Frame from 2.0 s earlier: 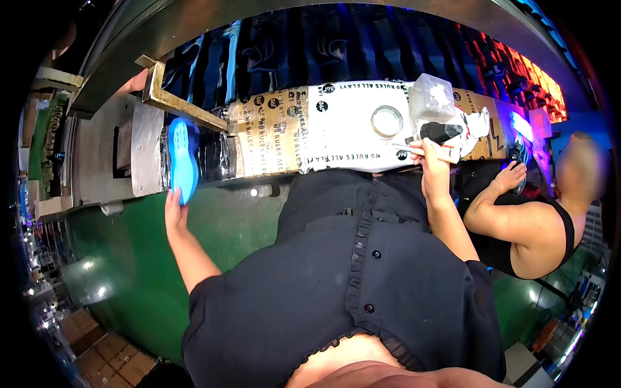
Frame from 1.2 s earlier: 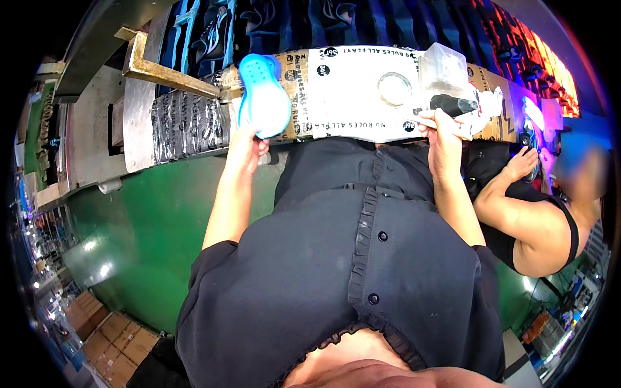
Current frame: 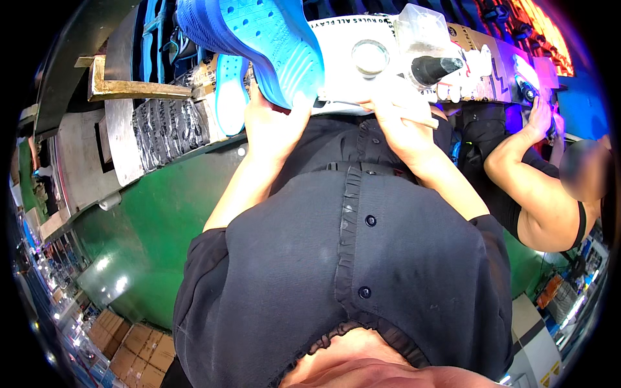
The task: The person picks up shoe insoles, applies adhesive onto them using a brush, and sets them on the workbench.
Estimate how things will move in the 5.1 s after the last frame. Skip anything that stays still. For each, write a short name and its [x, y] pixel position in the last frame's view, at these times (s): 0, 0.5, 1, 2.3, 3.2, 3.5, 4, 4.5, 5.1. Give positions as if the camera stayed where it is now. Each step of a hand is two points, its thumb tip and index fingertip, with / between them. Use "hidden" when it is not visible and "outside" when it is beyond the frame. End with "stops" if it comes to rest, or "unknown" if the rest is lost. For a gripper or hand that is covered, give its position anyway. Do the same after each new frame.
thin adhesive brush: [386, 110] [380, 112] [388, 120] [391, 111] [383, 116] [419, 107] [429, 110] [437, 98] [400, 66]
blue perforated insole: [267, 41] [267, 42] [253, 47] [270, 48] [265, 51] [254, 43] outside hidden hidden
blue perforated insole: [231, 94] [231, 94] [231, 94] [231, 94] [231, 94] [231, 94] [231, 94] [231, 94] [241, 82]
right hand: [372, 98]/[361, 94] [366, 105]/[359, 103] [375, 103]/[366, 103] [378, 99]/[369, 95] [372, 102]/[365, 103] [408, 90]/[396, 94] [425, 96]/[413, 103] [432, 83]/[418, 86] [381, 62]/[381, 63]

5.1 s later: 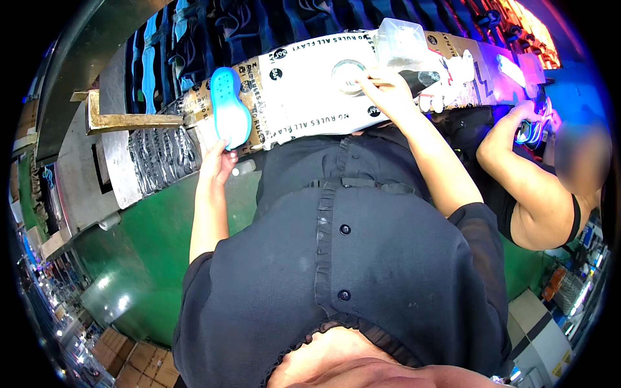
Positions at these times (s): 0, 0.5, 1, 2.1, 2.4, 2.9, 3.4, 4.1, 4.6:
thin adhesive brush: [380, 83] [385, 82] [400, 95] [361, 124] [364, 129] stops
blue perforated insole: [230, 109] [234, 103] [238, 73] [254, 80] [259, 81] [265, 81] [262, 84] stops
left hand: [227, 139]/[228, 137] [232, 127]/[243, 128] [273, 113]/[260, 102] [287, 121]/[270, 100] [289, 123]/[276, 106] [289, 123]/[280, 107] [290, 122]/[279, 107] stops
right hand: [362, 81]/[361, 82] [366, 80]/[364, 80] [397, 82]/[381, 83] [351, 116]/[344, 115] [353, 117]/[344, 118] [350, 123]/[344, 125] [352, 125]/[344, 127] [353, 114]/[343, 117] [352, 122]/[345, 123]

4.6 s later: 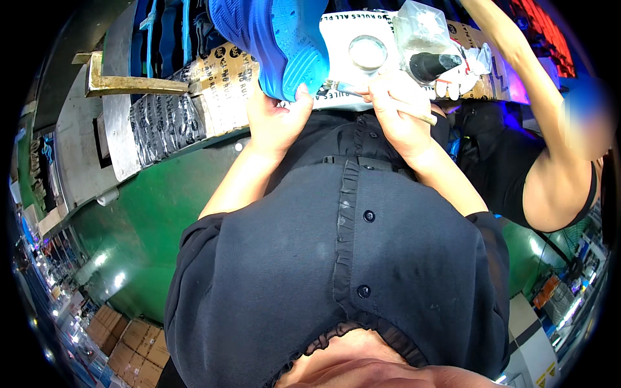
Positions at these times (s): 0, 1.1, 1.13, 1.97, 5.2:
thin adhesive brush: [382, 101] [421, 96] [423, 96] [436, 103] [417, 90]
right hand: [372, 89]/[364, 91] [422, 83]/[408, 89] [423, 84]/[409, 89] [438, 92]/[423, 95] [424, 91]/[414, 83]

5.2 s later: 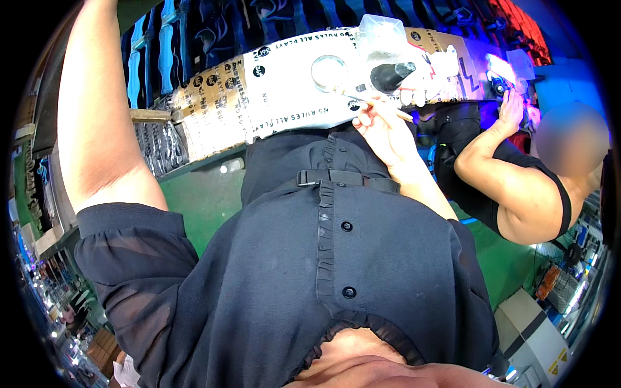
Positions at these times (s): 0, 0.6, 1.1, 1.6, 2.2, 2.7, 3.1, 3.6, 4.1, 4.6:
thin adhesive brush: [374, 104] [375, 101] [385, 112] [378, 119] [376, 124] [373, 127] [373, 128] [370, 127] [365, 126] [362, 126]
right hand: [380, 104]/[370, 97] [379, 102]/[371, 93] [381, 111]/[374, 101] [369, 117]/[368, 104] [364, 122]/[363, 112] [362, 127]/[362, 118] [363, 126]/[361, 114] [359, 126]/[359, 114] [355, 125]/[355, 117] [355, 122]/[355, 112]

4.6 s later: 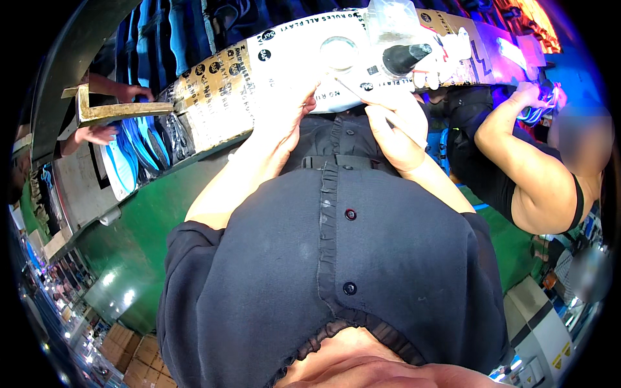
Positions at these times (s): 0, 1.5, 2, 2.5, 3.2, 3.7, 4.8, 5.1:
thin adhesive brush: [378, 113] [390, 94] [389, 105] [487, 107] [472, 96] [461, 97] [418, 69] [415, 67]
blue perforated insole: [142, 144] [147, 149] [148, 141] [160, 172] [204, 108] [204, 94] [210, 85] [210, 85]
blue perforated insole: [156, 140] [160, 145] [166, 139] [171, 156] [225, 96] [225, 84] [223, 66] [223, 66]
stacked pair of blue insoles: [120, 163] [120, 163] [120, 163] [120, 163] [120, 163] [120, 163] [134, 147] [135, 153]
left hand: [317, 84]/[313, 83] [158, 147]/[164, 138] [167, 158]/[162, 146] [169, 187]/[174, 182] [195, 141]/[197, 139] [204, 120]/[204, 120] [135, 172]/[141, 173] [146, 175]/[146, 174]
right hand: [370, 108]/[370, 97] [365, 100]/[364, 97] [367, 87]/[359, 86] [489, 114]/[478, 99] [494, 107]/[479, 76] [485, 102]/[454, 81] [439, 64]/[416, 58] [440, 63]/[417, 58]

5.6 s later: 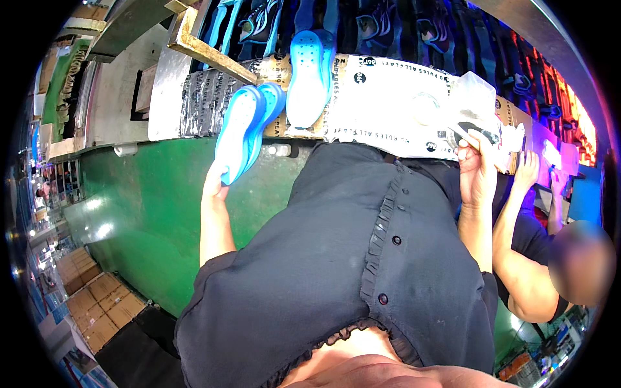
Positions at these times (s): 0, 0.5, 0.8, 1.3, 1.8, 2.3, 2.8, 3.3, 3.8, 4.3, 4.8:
thin adhesive brush: [472, 142] [471, 154] [471, 154] [477, 154] [448, 128] [446, 124] [454, 130] [455, 151] [428, 155] stops
blue perforated insole: [306, 80] [306, 80] [306, 80] [308, 90] [313, 104] [319, 102] [324, 87] [336, 63] [346, 65] [341, 68] [342, 69]
stacked pair of blue insoles: [244, 131] [267, 94] [277, 95] stops
left hand: [225, 167]/[226, 154] [258, 125]/[256, 120] [282, 140]/[287, 148] [299, 122]/[292, 115] [288, 138]/[288, 134] [296, 124]/[301, 126] [324, 132]/[317, 116] [352, 112]/[329, 85] [361, 117]/[338, 85] [356, 119]/[338, 90] [358, 121]/[344, 94]
right hand: [484, 141]/[470, 129] [480, 151]/[468, 141] [480, 152]/[467, 142] [478, 149]/[469, 139] [432, 123]/[429, 120] [430, 120]/[427, 116] [444, 121]/[439, 116] [446, 137]/[433, 132] [416, 144]/[412, 135] [418, 140]/[414, 137] [419, 142]/[415, 141]

